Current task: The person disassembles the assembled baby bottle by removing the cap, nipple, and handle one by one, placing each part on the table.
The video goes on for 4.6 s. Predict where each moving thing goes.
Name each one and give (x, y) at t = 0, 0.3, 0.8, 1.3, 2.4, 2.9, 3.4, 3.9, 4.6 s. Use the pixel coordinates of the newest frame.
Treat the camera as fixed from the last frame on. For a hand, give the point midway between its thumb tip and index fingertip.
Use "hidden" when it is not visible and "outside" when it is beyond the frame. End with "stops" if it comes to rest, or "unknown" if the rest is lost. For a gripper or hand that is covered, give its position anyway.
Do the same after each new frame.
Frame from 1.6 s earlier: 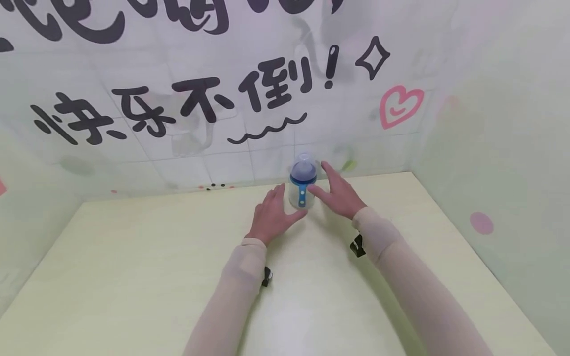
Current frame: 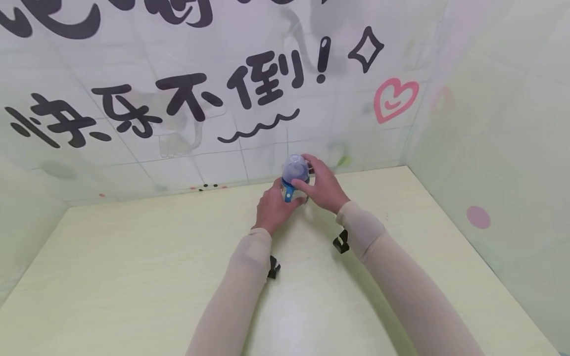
clear baby bottle body: (294, 195) (289, 198) (282, 201) (280, 211) (279, 222) (278, 222) (271, 218) stops
translucent dome cap: (296, 167) (293, 170) (296, 172) (304, 182) (306, 196) (310, 191) (333, 177) (321, 193) (312, 213)
nipple with dark blue collar: (295, 176) (291, 179) (292, 180) (296, 192) (297, 204) (296, 205) (290, 200) (282, 192) (285, 193)
light blue handle ring: (289, 188) (286, 191) (285, 194) (286, 202) (285, 214) (284, 214) (277, 212) (267, 205) (271, 207)
left hand: (288, 189) (284, 192) (279, 194) (278, 206) (276, 219) (273, 218) (268, 214) stops
right hand: (288, 168) (285, 172) (289, 172) (296, 179) (299, 192) (304, 186) (326, 172) (313, 187) (301, 207)

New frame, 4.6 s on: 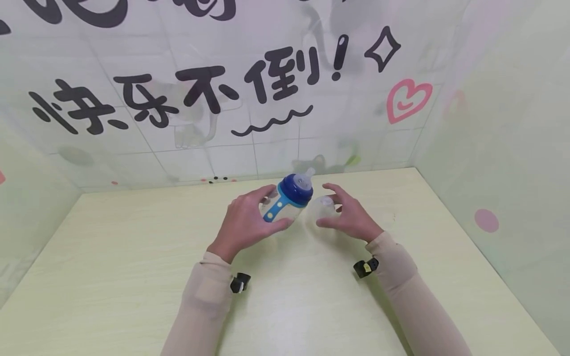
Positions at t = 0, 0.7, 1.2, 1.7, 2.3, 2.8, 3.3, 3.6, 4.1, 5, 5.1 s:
clear baby bottle body: (282, 210) (282, 210) (282, 210) (283, 210) (290, 212) (293, 211) (293, 212) (292, 212) (293, 212) (297, 218) (297, 218)
translucent dome cap: (324, 209) (317, 223) stops
nipple with dark blue collar: (297, 188) (298, 189) (298, 189) (299, 189) (307, 192) (315, 191) (315, 191) stops
light blue handle ring: (283, 201) (284, 201) (284, 201) (285, 201) (294, 204) (302, 206) stops
left hand: (277, 206) (276, 206) (277, 206) (277, 205) (284, 207) (291, 207) (291, 208) (292, 208) (291, 209) (294, 216) (295, 217)
right hand: (311, 203) (308, 215) (308, 217) (307, 213) (314, 180) (312, 182) stops

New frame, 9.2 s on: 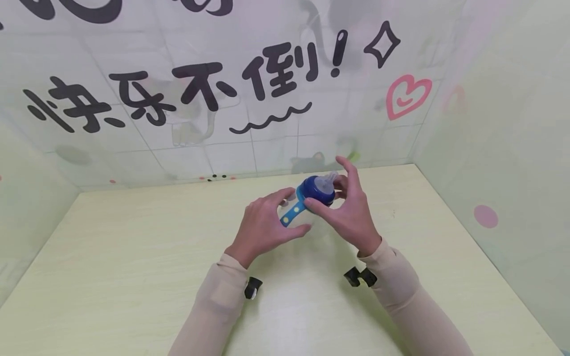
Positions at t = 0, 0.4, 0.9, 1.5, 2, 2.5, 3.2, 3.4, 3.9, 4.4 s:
nipple with dark blue collar: (321, 189) (320, 189) (323, 186) (342, 176) (345, 182) (342, 197) (339, 202) (338, 203) (337, 206) (337, 209)
right hand: (313, 179) (315, 178) (320, 176) (339, 166) (336, 174) (331, 189) (328, 194) (328, 196) (325, 203) (325, 206)

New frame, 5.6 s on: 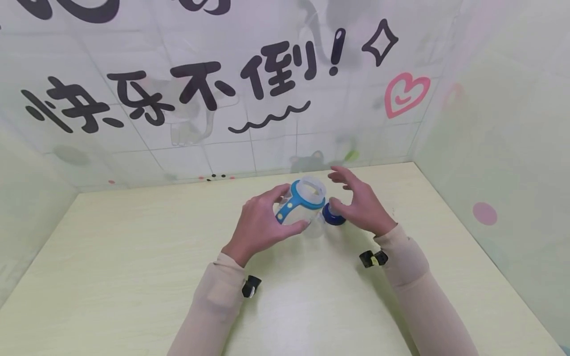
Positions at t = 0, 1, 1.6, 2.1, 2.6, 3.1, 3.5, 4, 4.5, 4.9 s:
light blue handle ring: (297, 199) (300, 202) (302, 200) (315, 178) (325, 167) (325, 174) (329, 186) (333, 189) (336, 195) (340, 197)
right hand: (321, 182) (308, 188) (313, 185) (331, 170) (340, 164) (335, 171) (332, 179) (333, 182) (332, 186) (331, 189)

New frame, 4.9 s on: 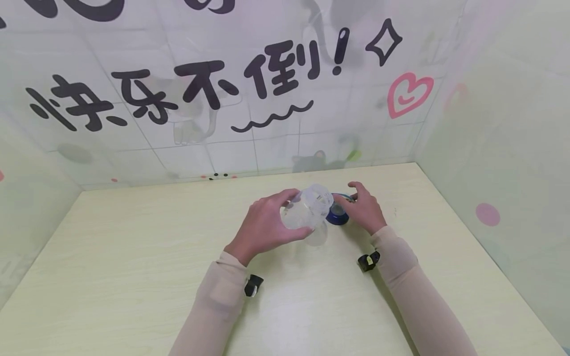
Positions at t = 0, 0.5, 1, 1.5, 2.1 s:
clear baby bottle body: (306, 208) (305, 207) (298, 201) (295, 198) (292, 204)
light blue handle ring: (344, 197) (330, 198) stops
left hand: (298, 212) (296, 210) (291, 201) (288, 198) (283, 206)
right hand: (334, 189) (337, 183) (319, 175) (301, 188) (293, 196)

